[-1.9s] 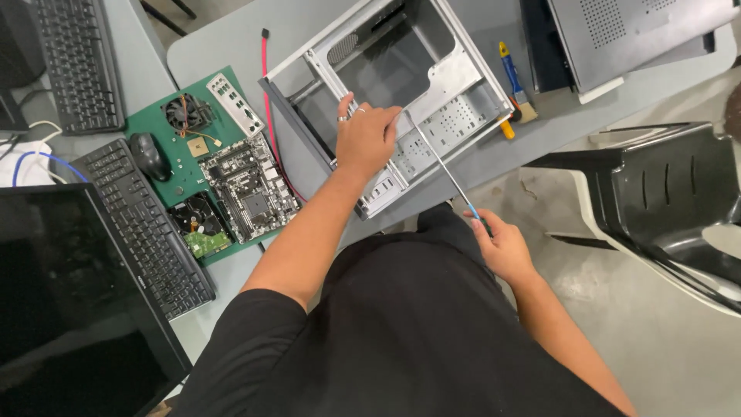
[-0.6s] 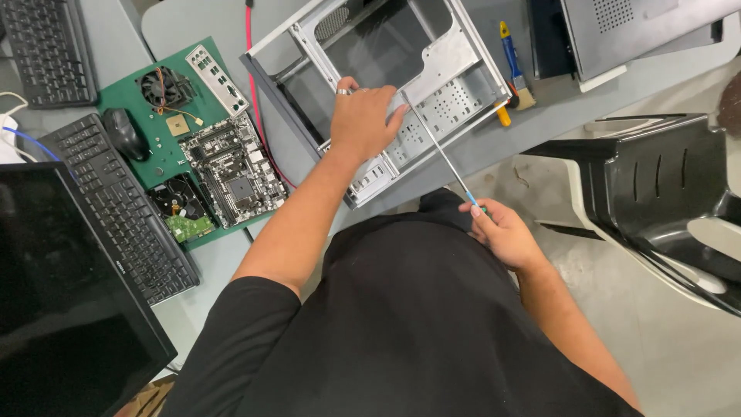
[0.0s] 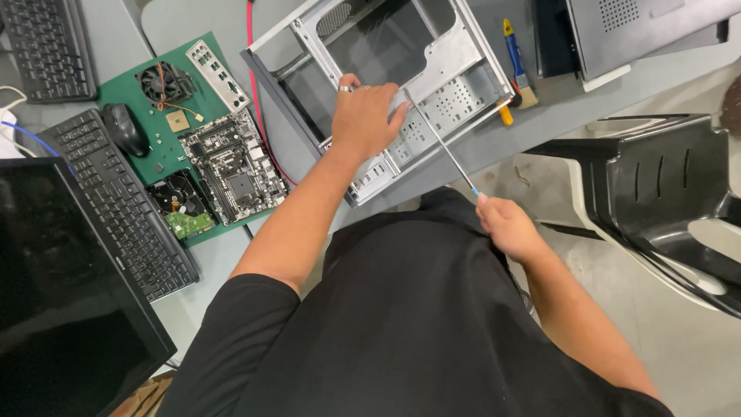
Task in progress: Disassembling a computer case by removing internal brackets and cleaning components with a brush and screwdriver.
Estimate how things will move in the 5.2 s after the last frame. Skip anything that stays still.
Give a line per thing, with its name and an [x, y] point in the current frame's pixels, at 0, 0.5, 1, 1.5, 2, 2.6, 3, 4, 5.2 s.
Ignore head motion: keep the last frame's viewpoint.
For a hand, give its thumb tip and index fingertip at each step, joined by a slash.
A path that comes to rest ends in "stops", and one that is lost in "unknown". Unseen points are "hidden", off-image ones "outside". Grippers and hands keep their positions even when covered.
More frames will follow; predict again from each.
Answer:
left hand: [406, 107]/[394, 98] [404, 102]/[387, 113] [404, 104]/[388, 111] [404, 103]/[388, 114] [407, 104]/[388, 118] stops

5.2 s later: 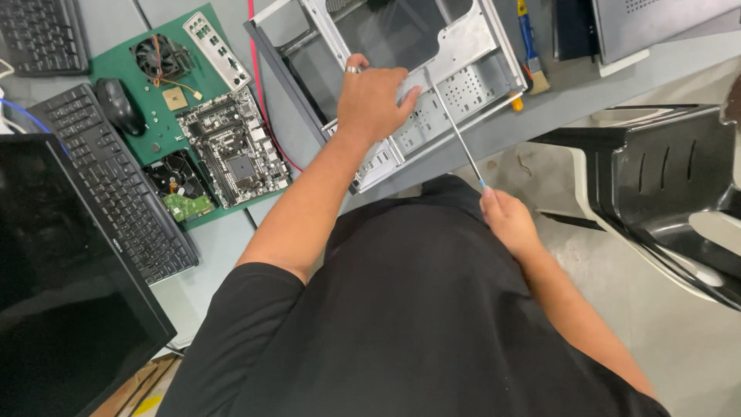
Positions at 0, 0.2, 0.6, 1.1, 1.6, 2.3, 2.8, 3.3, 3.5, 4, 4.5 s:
long screwdriver with blue-green handle: [465, 148] [470, 148] [468, 148] [468, 146] [472, 147] [472, 147] [472, 146] [472, 144] [480, 142] [477, 142] [475, 146]
right hand: [487, 188]/[495, 217] [494, 184]/[496, 213] [491, 185]/[493, 215] [492, 187]/[493, 215] [495, 184]/[494, 215] stops

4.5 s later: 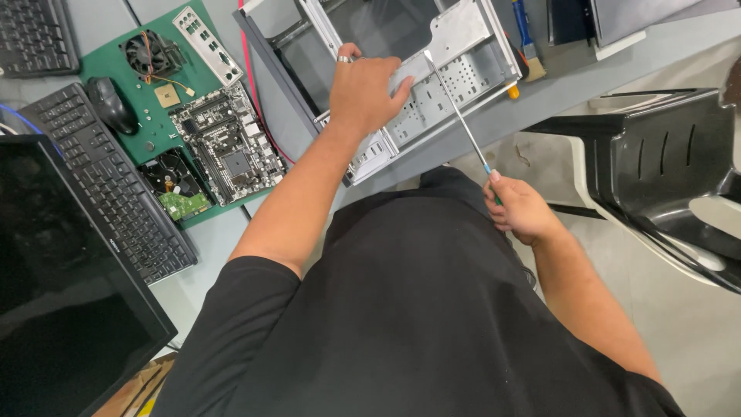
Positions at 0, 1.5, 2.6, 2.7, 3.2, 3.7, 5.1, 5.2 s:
long screwdriver with blue-green handle: [470, 134] [466, 135] [465, 137] [465, 136] [465, 134] [465, 140] [441, 151] [440, 152]
left hand: [410, 76]/[387, 91] [409, 75]/[387, 90] [409, 75]/[388, 90] [409, 75]/[388, 89] [409, 76]/[387, 91] [410, 76]/[388, 91] [372, 65]/[345, 30] [371, 62]/[346, 29]
right hand: [492, 170]/[494, 199] [489, 171]/[493, 201] [488, 174]/[485, 203] [488, 173]/[485, 203] [487, 173]/[488, 203] [490, 174]/[489, 206] [469, 190]/[472, 219] [467, 189]/[468, 219]

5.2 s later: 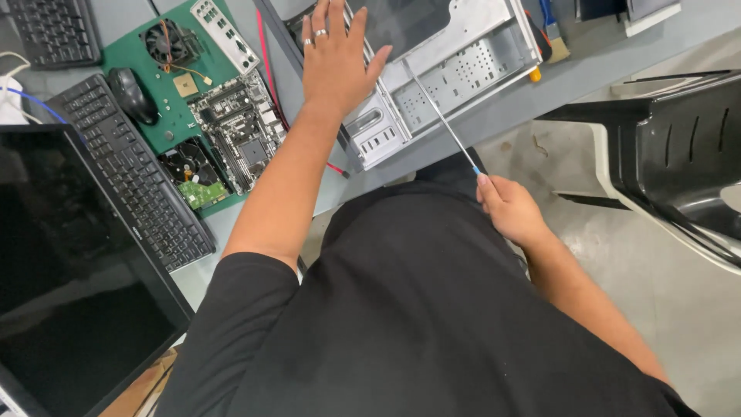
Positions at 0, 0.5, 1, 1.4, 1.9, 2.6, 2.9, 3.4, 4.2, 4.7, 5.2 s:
long screwdriver with blue-green handle: [456, 138] [451, 140] [448, 140] [441, 143] [442, 142] [447, 143] [450, 142] [456, 143] [459, 148] [448, 153] [446, 143]
left hand: [386, 46]/[361, 12] [380, 47]/[361, 15] [376, 42]/[363, 15] [376, 42]/[362, 15] [376, 43]/[362, 16] [376, 49]/[361, 25] [377, 50]/[362, 28] [376, 50]/[361, 37] [396, 64]/[408, 65] [409, 71]/[406, 58] [418, 80]/[409, 60]
right hand: [484, 176]/[485, 206] [476, 179]/[477, 208] [474, 177]/[475, 207] [468, 185]/[468, 214] [468, 183]/[468, 210] [473, 183]/[472, 212] [475, 179]/[475, 208] [470, 190]/[467, 194] [479, 199]/[466, 189] [469, 190]/[451, 193] [470, 187]/[462, 206]

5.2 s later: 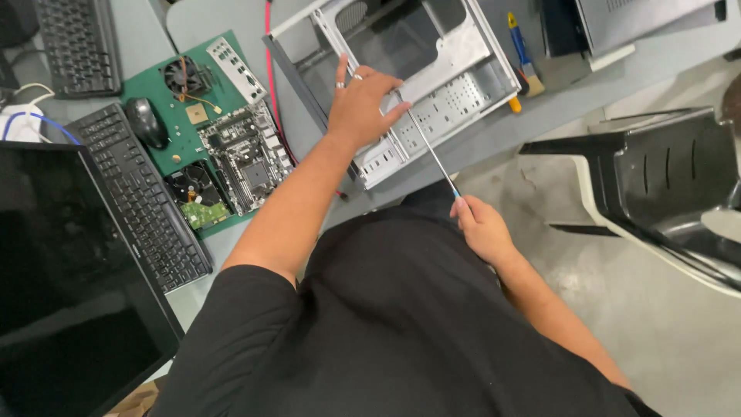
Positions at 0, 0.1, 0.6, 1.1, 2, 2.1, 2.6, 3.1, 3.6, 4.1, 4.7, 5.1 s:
long screwdriver with blue-green handle: [438, 161] [436, 161] [437, 163] [439, 163] [438, 162] [439, 161] [444, 164] [442, 165] [444, 162] [446, 161] [458, 163] [451, 158]
right hand: [461, 200]/[455, 220] [460, 200]/[455, 221] [460, 198]/[456, 220] [462, 199]/[455, 221] [461, 197]/[456, 221] [461, 199]/[456, 222] [465, 198]/[461, 223] [464, 202]/[460, 220] [467, 196]/[463, 220] [470, 197]/[465, 219] [475, 192]/[470, 216] [475, 192]/[472, 216]

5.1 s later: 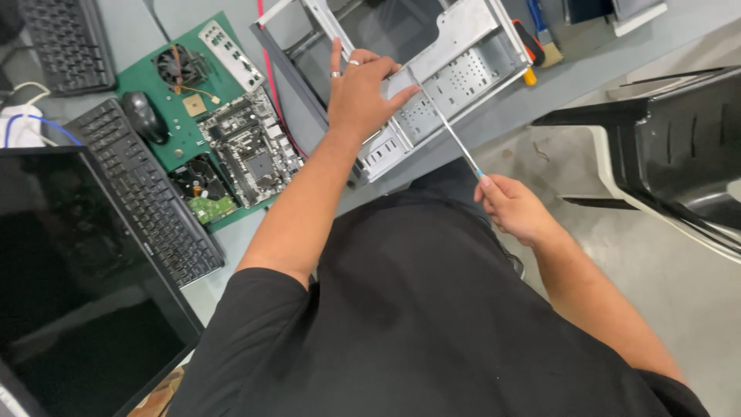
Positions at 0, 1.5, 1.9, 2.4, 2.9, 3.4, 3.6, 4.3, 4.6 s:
long screwdriver with blue-green handle: [459, 142] [457, 154] [445, 152] [440, 150] stops
right hand: [484, 178]/[481, 202] [480, 182]/[482, 207] [467, 181]/[467, 210] [464, 185]/[466, 212] [463, 184]/[466, 210] stops

